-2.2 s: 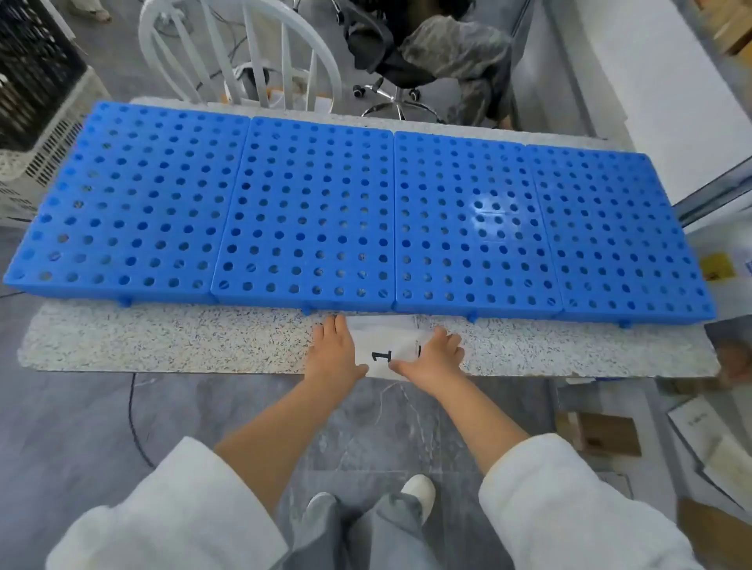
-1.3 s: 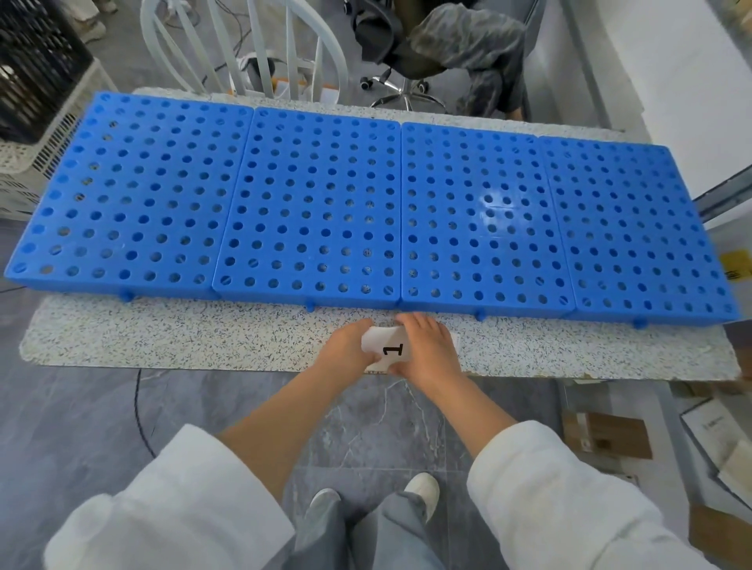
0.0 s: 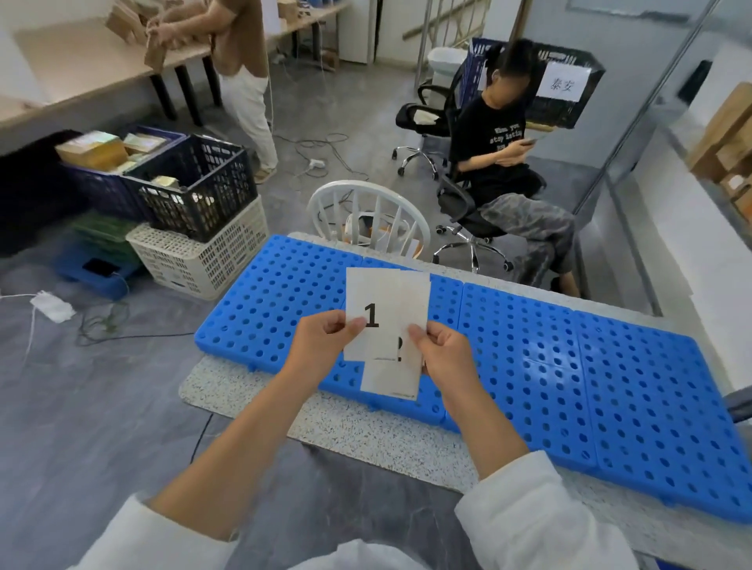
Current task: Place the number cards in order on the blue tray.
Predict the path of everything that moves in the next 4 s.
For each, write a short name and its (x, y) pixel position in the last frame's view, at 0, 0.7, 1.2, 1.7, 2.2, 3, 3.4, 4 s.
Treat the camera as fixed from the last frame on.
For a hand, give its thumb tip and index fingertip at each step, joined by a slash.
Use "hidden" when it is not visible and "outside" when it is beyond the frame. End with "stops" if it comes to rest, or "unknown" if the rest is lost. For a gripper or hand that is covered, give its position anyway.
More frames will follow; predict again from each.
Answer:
white number card 1: (372, 314) (312, 300) (266, 323) (260, 333) stops
white number card 2: (395, 362) (331, 331) (312, 329) (302, 335) (319, 322) (387, 365) (391, 376) (389, 374)
white number card 3: hidden hidden hidden hidden hidden (463, 322) (476, 345) (488, 325)
white number card 4: hidden hidden hidden hidden hidden (488, 317) (496, 336) (508, 316)
left hand: (362, 318)/(360, 331) (302, 302)/(296, 312) (256, 321)/(246, 329) (250, 328)/(244, 328) (309, 291)/(304, 298) (391, 339)/(379, 344) (394, 351)/(385, 354) (476, 336)/(461, 345)
right hand: (412, 325)/(404, 321) (337, 299)/(331, 300) (314, 306)/(308, 307) (304, 312)/(301, 312) (320, 299)/(325, 298) (478, 338)/(477, 337) (487, 358)/(485, 357) (494, 338)/(493, 337)

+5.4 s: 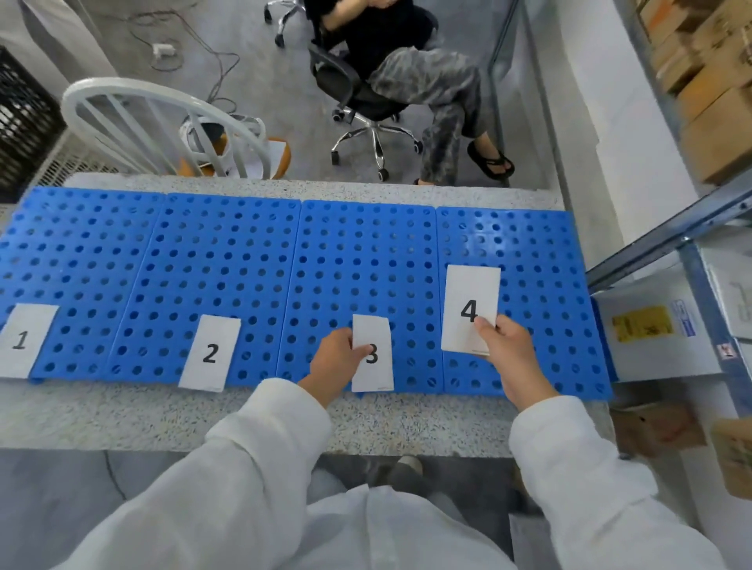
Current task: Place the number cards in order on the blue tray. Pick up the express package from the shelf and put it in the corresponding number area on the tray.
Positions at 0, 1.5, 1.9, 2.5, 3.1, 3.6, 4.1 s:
white number card 4: (470, 309) (519, 359) stops
left hand: (371, 344)/(358, 347) (568, 251)/(563, 216) outside outside outside outside outside
right hand: (480, 316)/(473, 311) (684, 257)/(694, 241) outside outside outside outside outside

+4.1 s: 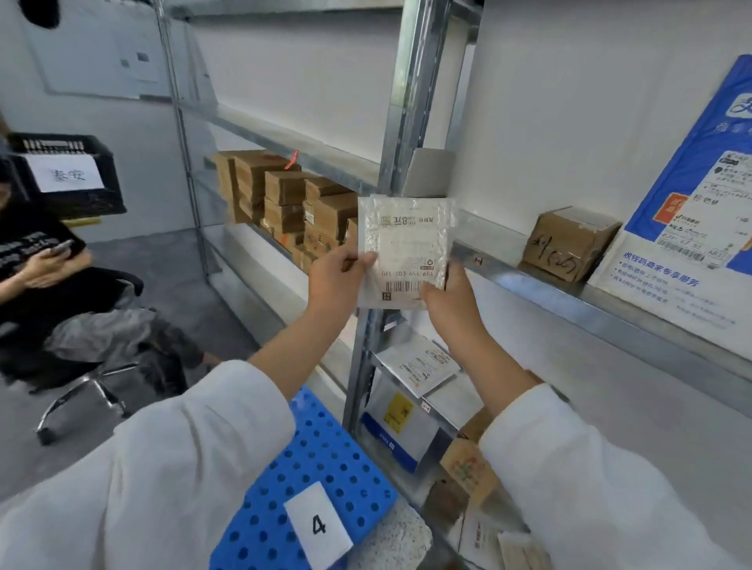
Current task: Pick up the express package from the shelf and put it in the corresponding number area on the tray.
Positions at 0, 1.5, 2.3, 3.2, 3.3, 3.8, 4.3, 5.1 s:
small white bubble mailer with barcode: (404, 253) outside hidden outside outside outside hidden hidden
left hand: (369, 252)/(371, 263) outside unknown
right hand: (426, 283)/(426, 263) outside unknown

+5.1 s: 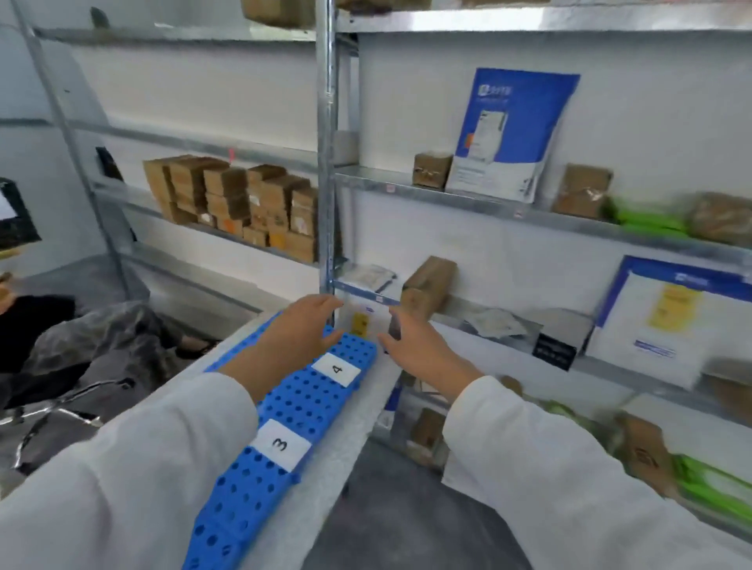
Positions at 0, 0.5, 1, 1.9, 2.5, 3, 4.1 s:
white mailer labeled 05010: (367, 277) (367, 277) (367, 277) (377, 263) (369, 285) (371, 285) (310, 318)
left hand: (343, 324)/(342, 294) (434, 306)/(429, 285) (409, 261)/(405, 247) (376, 252)/(369, 245) (358, 269)/(351, 271) (361, 269)/(359, 275) (300, 316)/(302, 320)
right hand: (379, 331)/(389, 312) (460, 305)/(466, 288) (425, 259)/(432, 250) (385, 260)/(389, 257) (384, 277)/(388, 282) (379, 273)/(379, 275) (336, 300)/(331, 301)

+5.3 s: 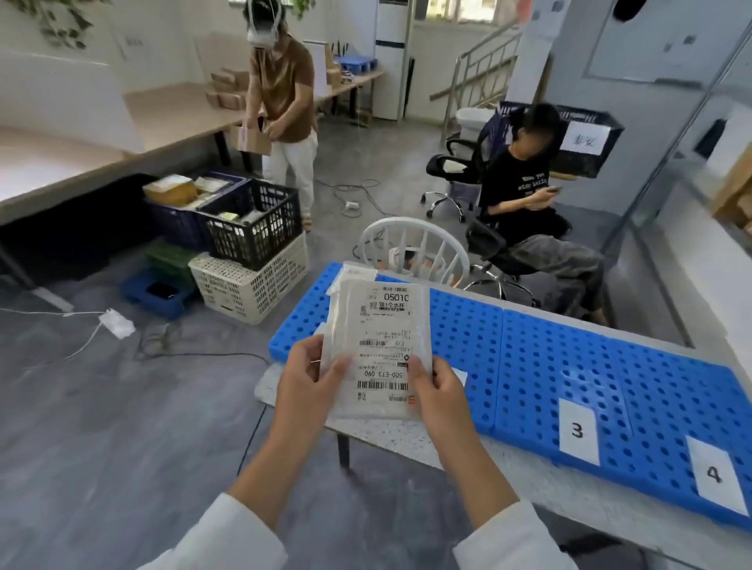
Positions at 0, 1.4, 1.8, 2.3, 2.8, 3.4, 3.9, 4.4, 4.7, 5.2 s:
white mailer labeled 05010: (378, 349) (241, 219) (294, 220) (332, 237) (345, 265) (345, 267) (339, 253) hidden hidden hidden
left hand: (347, 357)/(334, 342) (227, 232)/(231, 222) (291, 227)/(290, 230) (327, 243)/(321, 256) (335, 268)/(334, 271) (336, 264)/(338, 260) (383, 223)/(393, 212) (501, 276)/(519, 260) (706, 483)/outside outside
right hand: (411, 355)/(404, 356) (279, 237)/(276, 231) (328, 241)/(330, 238) (355, 248)/(353, 246) (364, 275)/(363, 274) (370, 277)/(383, 281) (406, 239)/(421, 243) (515, 306)/(550, 303) (710, 543)/outside unknown

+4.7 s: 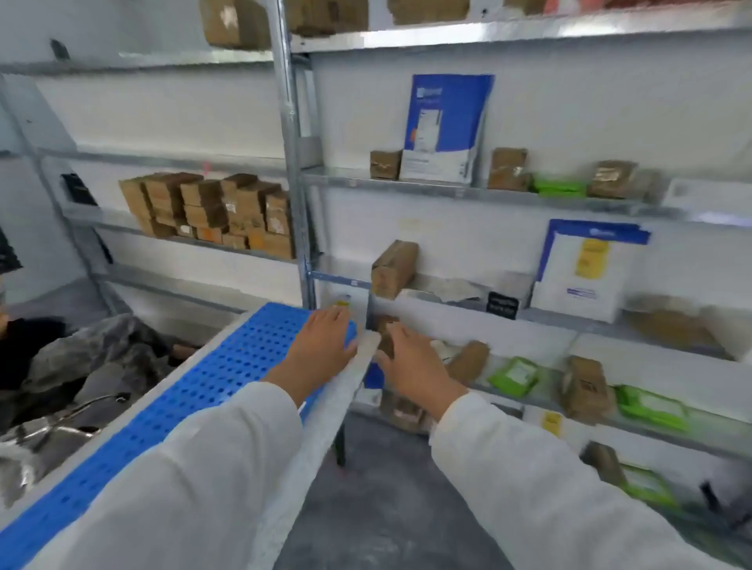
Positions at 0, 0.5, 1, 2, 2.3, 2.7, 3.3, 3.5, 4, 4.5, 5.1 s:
white mailers marked 032: (456, 289) (456, 289) (456, 289) (456, 289) (456, 289) (456, 289) (458, 290) (461, 294) (464, 282) (463, 268) (417, 254)
left hand: (356, 335)/(348, 309) (484, 310)/(480, 282) (456, 257)/(456, 237) (451, 255)/(448, 243) (460, 267)/(457, 257) (452, 269)/(450, 262) (448, 278)/(445, 281) (452, 281)/(450, 284) (449, 273)/(454, 274) (448, 261)/(451, 259) (402, 250)/(404, 249)
right hand: (380, 349)/(389, 330) (506, 321)/(519, 301) (483, 264)/(495, 249) (468, 268)/(474, 261) (473, 273)/(477, 268) (462, 280)/(468, 278) (468, 287)/(474, 289) (468, 288)/(480, 290) (479, 272)/(480, 274) (475, 259)/(474, 259) (425, 242)/(421, 239)

